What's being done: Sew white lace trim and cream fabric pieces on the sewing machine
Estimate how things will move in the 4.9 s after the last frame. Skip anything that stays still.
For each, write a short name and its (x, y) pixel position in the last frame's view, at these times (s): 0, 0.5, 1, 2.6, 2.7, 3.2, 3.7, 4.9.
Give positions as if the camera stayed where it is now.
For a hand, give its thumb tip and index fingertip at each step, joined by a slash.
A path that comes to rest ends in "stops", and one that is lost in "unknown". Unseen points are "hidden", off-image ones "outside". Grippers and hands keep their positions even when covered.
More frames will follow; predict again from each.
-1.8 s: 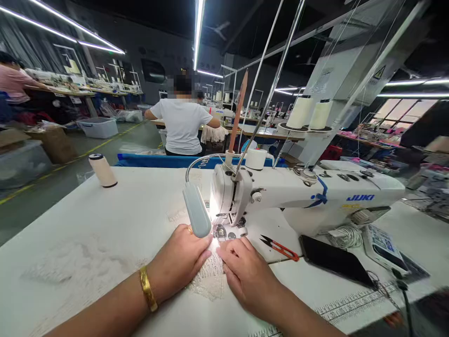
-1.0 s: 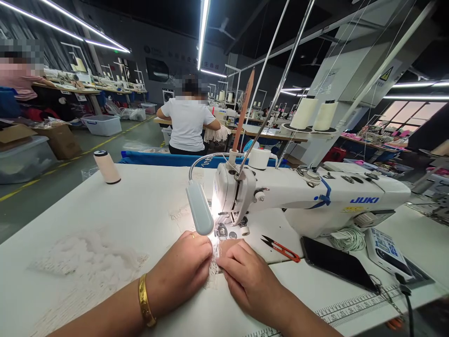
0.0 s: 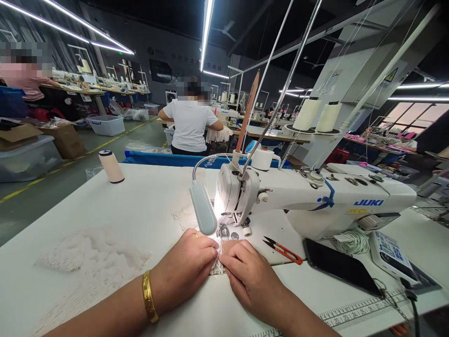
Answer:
white lace piece: (217, 258) (217, 256) (217, 252) (217, 242) (217, 241) (214, 237) (197, 194) (178, 202)
white lace piece: hidden hidden hidden (93, 262) (93, 262) (93, 262) (93, 262) (122, 285)
left hand: (213, 255)/(214, 268) (209, 251)/(208, 267) (212, 249)/(210, 265) (208, 250)/(206, 263) (210, 246)/(208, 257) (209, 239)/(205, 253) (201, 194)/(198, 190) (118, 303)/(119, 308)
right hand: (232, 266)/(219, 268) (234, 264)/(223, 269) (234, 265)/(222, 268) (232, 258)/(221, 260) (231, 257)/(220, 256) (234, 248)/(228, 228) (236, 252)/(228, 237) (198, 303)/(193, 273)

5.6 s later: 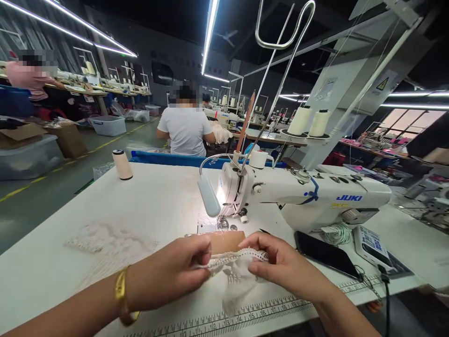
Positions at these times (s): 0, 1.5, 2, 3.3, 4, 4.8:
white lace piece: (235, 273) (203, 271) (205, 279) (204, 281) (210, 281) (212, 260)
left hand: (205, 273)/(201, 269) (212, 234)/(212, 244) (211, 245)/(213, 250) (205, 237)/(213, 240) (209, 246)/(212, 255) (216, 232)/(217, 233)
right hand: (248, 261)/(241, 249) (216, 283)/(215, 289) (219, 290)/(220, 295) (220, 256)/(214, 248) (235, 261)/(222, 262) (235, 249)/(223, 247)

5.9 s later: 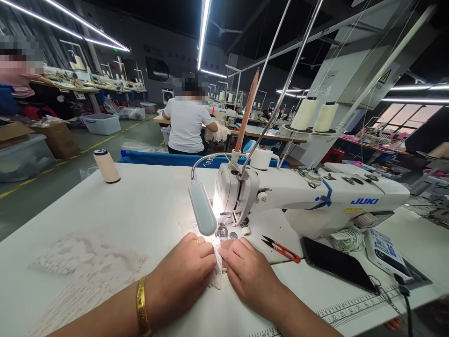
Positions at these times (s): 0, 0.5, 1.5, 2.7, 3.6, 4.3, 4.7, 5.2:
white lace piece: (217, 268) (214, 261) (216, 254) (216, 247) (214, 238) (192, 202) (181, 199) (181, 199)
white lace piece: (84, 264) (84, 264) (84, 264) (84, 264) (84, 264) (84, 264) (84, 264) (111, 290)
left hand: (211, 260)/(204, 278) (208, 251)/(200, 267) (211, 250)/(211, 267) (206, 256)/(206, 270) (210, 237)/(205, 252) (206, 209)/(206, 205) (104, 276)/(111, 272) (98, 298)/(102, 301)
right hand: (232, 260)/(221, 264) (233, 264)/(224, 273) (234, 267)/(222, 271) (234, 267)/(221, 271) (235, 246)/(226, 230) (235, 256)/(223, 247) (224, 276)/(212, 267) (182, 302)/(164, 307)

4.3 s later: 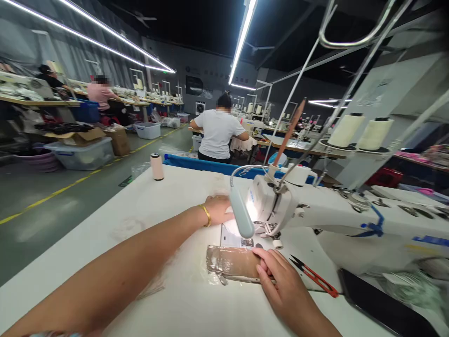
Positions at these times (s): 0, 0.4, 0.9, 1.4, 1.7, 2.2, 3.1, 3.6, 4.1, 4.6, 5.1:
white lace piece: (137, 243) (137, 243) (157, 265) (163, 280) (194, 300) (253, 278) (235, 289) (232, 284) (230, 289) stops
left hand: (234, 213)/(234, 209) (158, 251)/(162, 249) (151, 267)/(154, 271) (159, 276)/(164, 277) (188, 262)/(185, 269) (241, 327)/(253, 280) (240, 253)/(239, 248) (241, 250)/(244, 257) (240, 250)/(241, 260) (232, 246)/(237, 245) (229, 247)/(235, 255)
right hand: (263, 264)/(252, 252) (251, 281)/(240, 269) (216, 291)/(201, 290) (194, 289)/(191, 249) (214, 290)/(211, 283) (268, 270)/(266, 259) (263, 317)/(260, 327) (249, 311)/(247, 315) (246, 314)/(245, 320) (250, 275)/(241, 266) (247, 265)/(239, 257)

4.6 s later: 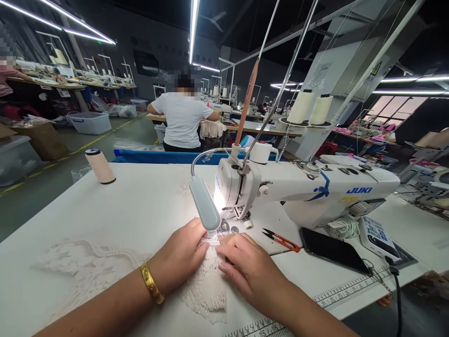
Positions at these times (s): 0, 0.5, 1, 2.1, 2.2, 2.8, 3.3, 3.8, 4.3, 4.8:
white lace piece: (207, 286) (208, 287) (212, 287) (214, 267) (214, 267) (219, 257) (218, 258) (219, 255) (219, 251) (219, 244)
left hand: (205, 241)/(210, 238) (202, 243)/(209, 249) (208, 250)/(207, 266) (215, 241)/(216, 242) (214, 241)/(215, 241) (212, 253)/(210, 267) (214, 254)/(211, 268) (216, 248)/(213, 262) (214, 244)/(213, 259) (212, 244)/(213, 259)
right hand: (225, 265)/(215, 259) (223, 254)/(214, 249) (241, 264)/(223, 266) (242, 258)/(225, 257) (242, 258)/(226, 257) (239, 258)/(227, 262) (234, 260)/(222, 268) (240, 259)/(224, 260) stops

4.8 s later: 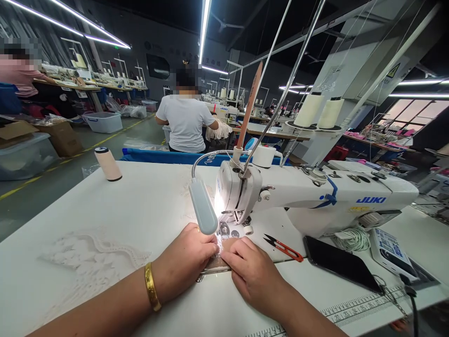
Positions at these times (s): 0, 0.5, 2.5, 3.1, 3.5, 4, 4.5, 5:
white lace piece: (218, 247) (219, 246) (174, 197) (182, 195) (182, 195) hidden hidden hidden
white lace piece: (93, 258) (93, 258) (93, 258) (93, 295) (72, 334) outside (233, 302) outside
left hand: (210, 247)/(211, 262) (211, 250)/(211, 264) (168, 199)/(173, 192) (93, 308)/(96, 315) (107, 302)/(109, 300) (185, 268)/(189, 257) (224, 278)/(220, 278) (234, 336)/(225, 307)
right hand: (238, 265)/(221, 263) (238, 262)/(225, 266) (235, 259)/(224, 249) (231, 266)/(222, 259) (195, 300)/(184, 276) (207, 290)/(215, 290) (234, 264)/(231, 268) (245, 332)/(235, 320)

